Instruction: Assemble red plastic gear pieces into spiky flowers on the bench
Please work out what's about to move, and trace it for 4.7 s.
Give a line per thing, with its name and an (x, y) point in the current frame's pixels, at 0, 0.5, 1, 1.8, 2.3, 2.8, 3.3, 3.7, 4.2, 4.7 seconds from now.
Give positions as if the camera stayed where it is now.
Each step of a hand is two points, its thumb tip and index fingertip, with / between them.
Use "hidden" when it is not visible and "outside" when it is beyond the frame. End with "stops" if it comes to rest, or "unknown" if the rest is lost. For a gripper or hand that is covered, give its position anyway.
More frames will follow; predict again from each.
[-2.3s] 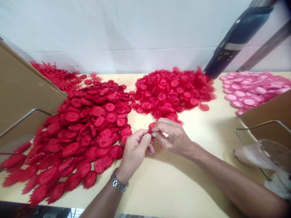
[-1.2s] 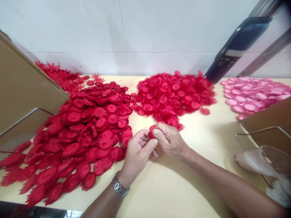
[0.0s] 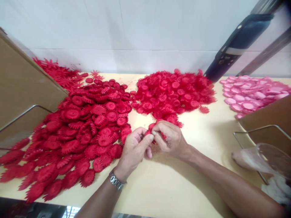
red spiky flower piece: (150, 134) (150, 133) (149, 131) (150, 133) (150, 136) (152, 140) (145, 132) (147, 130) (143, 132) (142, 132)
left hand: (154, 134)/(150, 140) (154, 135)/(148, 142) (153, 135)/(151, 136) (146, 139)/(147, 144) (147, 142)/(146, 147) (144, 145)/(140, 156) (146, 138)/(147, 136) (157, 132)/(154, 132) (153, 136)/(149, 133) (149, 138)/(148, 135)
right hand: (156, 132)/(155, 138) (156, 134)/(156, 140) (155, 131)/(158, 137) (158, 130)/(159, 137) (151, 136)/(153, 138) (163, 130)/(166, 138) (168, 124)/(167, 132) (168, 122)/(160, 134) (158, 135)/(160, 133) (160, 134)/(156, 129)

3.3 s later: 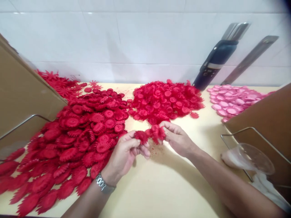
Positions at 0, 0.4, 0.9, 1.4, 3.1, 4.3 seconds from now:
left hand: (143, 142)/(144, 141) (153, 137)/(150, 137) (149, 140)/(146, 138) (146, 142)/(145, 140) unknown
right hand: (161, 129)/(162, 136) (161, 127)/(156, 138) (153, 140)/(156, 138) (155, 138)/(152, 134) (165, 109)/(173, 116) (155, 133)/(153, 136)

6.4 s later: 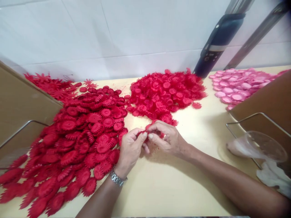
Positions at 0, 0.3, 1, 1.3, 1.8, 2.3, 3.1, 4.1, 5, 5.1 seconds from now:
red spiky flower piece: (145, 135) (145, 134) (145, 139) (145, 139) (148, 135) (151, 135) (148, 133) (151, 130) (146, 134) (144, 134)
left hand: (148, 133)/(148, 138) (147, 132)/(145, 143) (147, 130)/(150, 140) (148, 129)/(152, 138) (149, 132)/(155, 137) (151, 135)/(151, 136) (142, 130)/(137, 137) (150, 135)/(149, 132) (148, 132)/(144, 132) (145, 132)/(141, 131)
right hand: (151, 135)/(148, 134) (150, 137)/(150, 134) (150, 137)/(148, 137) (149, 138)/(150, 138) (151, 136)/(154, 140) (155, 135)/(157, 139) (156, 133)/(159, 138) (150, 131)/(153, 134) (156, 126)/(153, 125) (180, 123)/(175, 120)

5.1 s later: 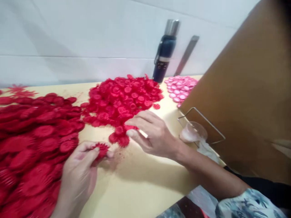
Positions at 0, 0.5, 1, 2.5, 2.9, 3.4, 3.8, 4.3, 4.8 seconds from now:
red spiky flower piece: (101, 151) (102, 151) (108, 152) (111, 153) (112, 152) (112, 149) (108, 157) (112, 152) (113, 152)
left hand: (102, 148)/(97, 147) (100, 145)/(100, 146) (104, 147)/(111, 141) (111, 149)/(115, 141) (112, 154)/(106, 134) (116, 151)/(115, 150) (103, 149)/(102, 162) (114, 151)/(114, 158) (115, 154)/(113, 158)
right hand: (132, 132)/(130, 128) (190, 140)/(189, 135) (194, 143)/(185, 136) (113, 152)/(115, 154) (114, 149)/(112, 152) (115, 145)/(120, 155) (115, 145)/(113, 150) (117, 152)/(116, 156) (118, 147)/(122, 152)

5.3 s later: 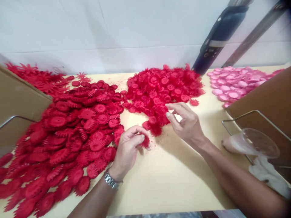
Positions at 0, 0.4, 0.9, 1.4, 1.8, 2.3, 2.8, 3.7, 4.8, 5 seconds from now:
red spiky flower piece: (145, 142) (145, 137) (148, 137) (146, 141) (151, 136) (148, 135) (150, 137) (140, 127) (145, 130) (148, 129)
left hand: (146, 136)/(147, 136) (147, 131)/(144, 138) (147, 132)/(142, 145) (146, 130)/(145, 145) (150, 134)/(148, 144) (145, 134)/(145, 143) (148, 136)/(149, 145) (140, 130)/(141, 132) (147, 132)/(149, 134) (147, 133)/(149, 133)
right hand: (168, 114)/(164, 108) (161, 123)/(154, 120) (151, 138)/(150, 139) (150, 138)/(151, 140) (156, 133)/(156, 138) (156, 132)/(156, 137) (152, 136)/(154, 140) (161, 113)/(160, 107) (146, 130)/(147, 131) (149, 127)/(150, 131)

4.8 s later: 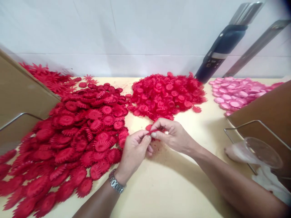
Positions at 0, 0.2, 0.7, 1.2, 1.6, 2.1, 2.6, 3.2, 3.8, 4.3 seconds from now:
red spiky flower piece: (151, 133) (154, 132) (154, 131) (154, 134) (151, 133) (144, 135) (149, 137) (146, 136) (149, 138) (150, 134)
left hand: (153, 135)/(154, 138) (153, 136)/(154, 136) (157, 137)/(155, 142) (156, 136)/(153, 137) (153, 135)/(150, 135) (144, 130)/(142, 139) (149, 133)/(143, 146) (150, 138)/(149, 137) (149, 132)/(145, 146) (150, 133)/(151, 142)
right hand: (152, 133)/(153, 134) (155, 130)/(156, 134) (155, 130)/(161, 140) (153, 131)/(159, 142) (153, 135)/(156, 141) (157, 130)/(155, 136) (150, 140)/(155, 140) (157, 131)/(156, 135) (150, 139)/(153, 140) (154, 134)/(153, 136)

